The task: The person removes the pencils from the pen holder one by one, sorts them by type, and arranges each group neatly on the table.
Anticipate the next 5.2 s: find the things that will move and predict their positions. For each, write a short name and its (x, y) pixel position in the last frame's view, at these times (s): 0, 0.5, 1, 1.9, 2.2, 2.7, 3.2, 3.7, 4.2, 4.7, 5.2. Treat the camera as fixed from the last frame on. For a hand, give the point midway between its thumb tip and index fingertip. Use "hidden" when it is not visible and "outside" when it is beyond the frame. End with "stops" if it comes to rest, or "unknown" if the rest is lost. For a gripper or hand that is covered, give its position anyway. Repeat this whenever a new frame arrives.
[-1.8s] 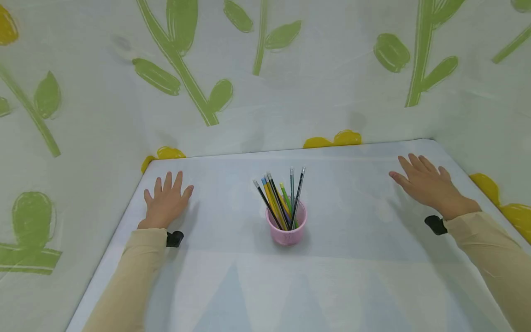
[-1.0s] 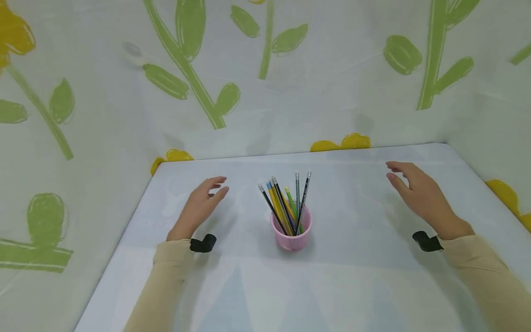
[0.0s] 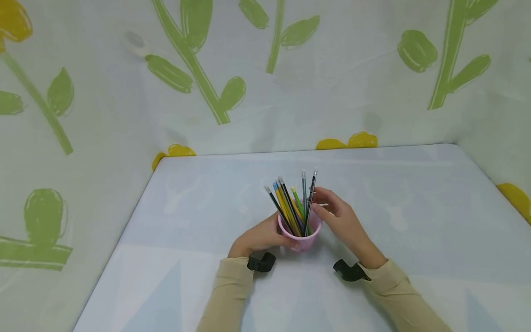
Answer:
pink pen holder cup: (300, 229) (300, 227) (298, 224) (300, 219) (300, 216) (300, 214) stops
black pencil with white lettering: (310, 202) (296, 201) (297, 198) (323, 184) (340, 176) (352, 177) (357, 185) (357, 200) (362, 205) (362, 209) (362, 209)
left hand: (299, 227) (298, 224) (295, 221) (296, 219) (296, 217) (296, 216) (295, 217) (296, 215) stops
right hand: (311, 198) (300, 210) (297, 214) (316, 194) (333, 183) (348, 179) (354, 184) (356, 197) (362, 201) (362, 195) (345, 185)

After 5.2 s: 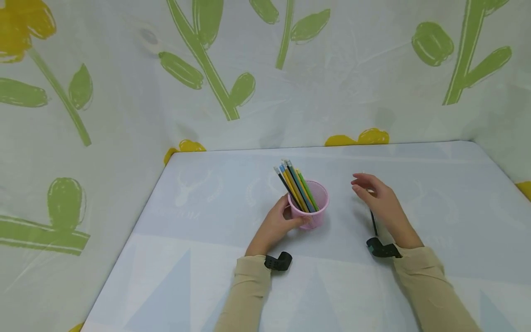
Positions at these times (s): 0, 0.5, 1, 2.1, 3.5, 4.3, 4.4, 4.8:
left hand: (302, 206) (302, 206) (301, 206) (303, 210) (292, 195) stops
right hand: (354, 182) (335, 184) (320, 187) (307, 202) stops

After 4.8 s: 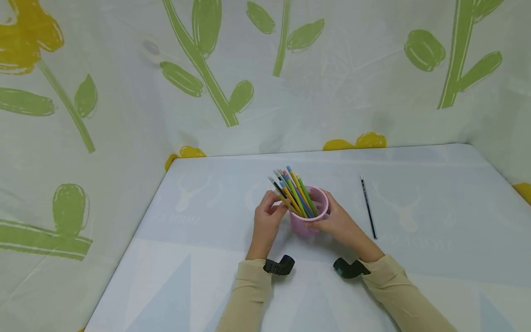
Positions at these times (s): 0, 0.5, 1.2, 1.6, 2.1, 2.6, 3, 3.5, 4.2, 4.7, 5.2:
black striped pencil: (285, 196) (285, 200) (286, 200) (285, 200) (280, 199) (279, 198) (278, 197) (274, 197) (271, 197) (267, 196) (262, 195)
left hand: (288, 200) (289, 204) (292, 204) (291, 203) (284, 198) (278, 195) (274, 194) (270, 193) (266, 193) (262, 192) (256, 191)

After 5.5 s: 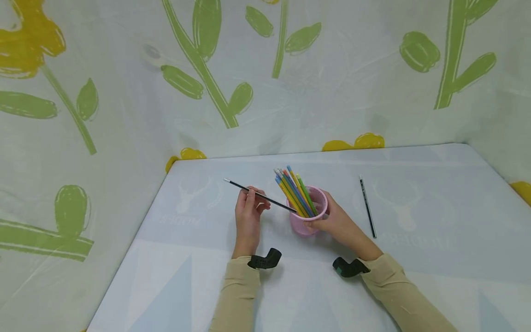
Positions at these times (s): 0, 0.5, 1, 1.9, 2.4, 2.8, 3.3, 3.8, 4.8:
black striped pencil: (261, 196) (255, 195) (255, 195) (257, 197) (261, 197) (265, 194) (278, 195) (287, 196) (286, 199)
yellow pencil with blue eraser: hidden hidden hidden hidden hidden hidden hidden (289, 197) (268, 190)
left hand: (253, 191) (249, 190) (248, 190) (252, 188) (257, 188) (260, 189) (278, 192) (288, 194) (252, 178)

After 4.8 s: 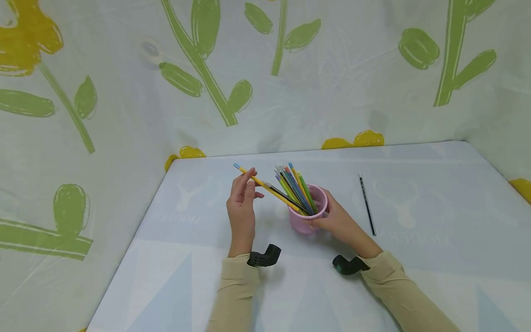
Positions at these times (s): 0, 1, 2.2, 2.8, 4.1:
yellow pencil with blue eraser: (268, 188) (252, 201) (255, 193) (256, 196) (253, 206)
left hand: (252, 176) (245, 186) (255, 196) (251, 191) (292, 198)

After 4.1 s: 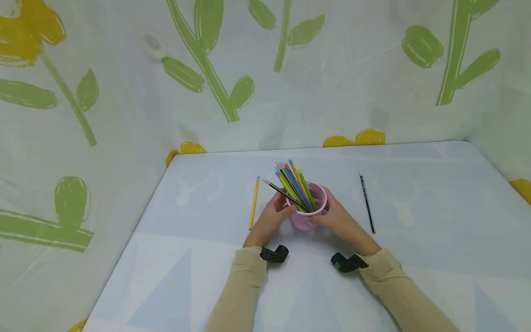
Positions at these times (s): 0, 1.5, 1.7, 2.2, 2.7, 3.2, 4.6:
black striped pencil: (285, 195) (285, 195) (283, 195) (290, 204) (325, 178) (355, 171) (373, 201)
left hand: (292, 195) (300, 205) stops
right hand: (306, 201) (310, 192) (296, 197) (290, 207) (321, 182) (356, 165) (372, 186)

